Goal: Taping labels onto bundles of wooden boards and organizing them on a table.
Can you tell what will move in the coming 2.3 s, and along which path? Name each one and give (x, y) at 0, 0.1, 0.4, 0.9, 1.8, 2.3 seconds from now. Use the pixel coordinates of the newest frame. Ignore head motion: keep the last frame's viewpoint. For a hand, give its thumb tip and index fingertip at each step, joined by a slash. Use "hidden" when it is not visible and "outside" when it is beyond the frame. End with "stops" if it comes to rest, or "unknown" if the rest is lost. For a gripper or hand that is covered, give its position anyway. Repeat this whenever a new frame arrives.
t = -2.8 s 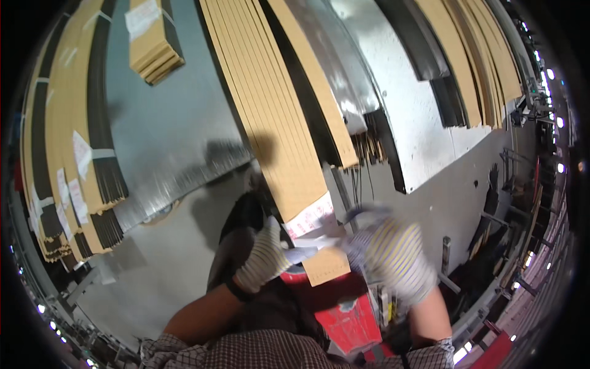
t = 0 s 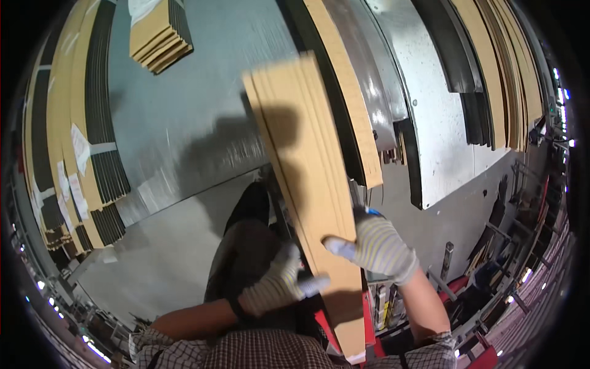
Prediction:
bundle of tan wooden boards: (315, 198) (321, 236) (325, 281) (325, 281) (334, 336) (335, 296)
roll of tape with blue-white core: (371, 214) (350, 184) (382, 211) (379, 220) (315, 268) (433, 188)
left hand: (319, 265)/(312, 226) (312, 226)/(303, 197) (316, 264)/(304, 230) (307, 209)/(317, 207) (319, 233)/(333, 216) (318, 274)/(342, 265)
right hand: (330, 241)/(343, 230) (321, 219)/(338, 195) (340, 261)/(352, 225) (356, 230)/(361, 223) (312, 276)/(307, 262) (416, 187)/(423, 168)

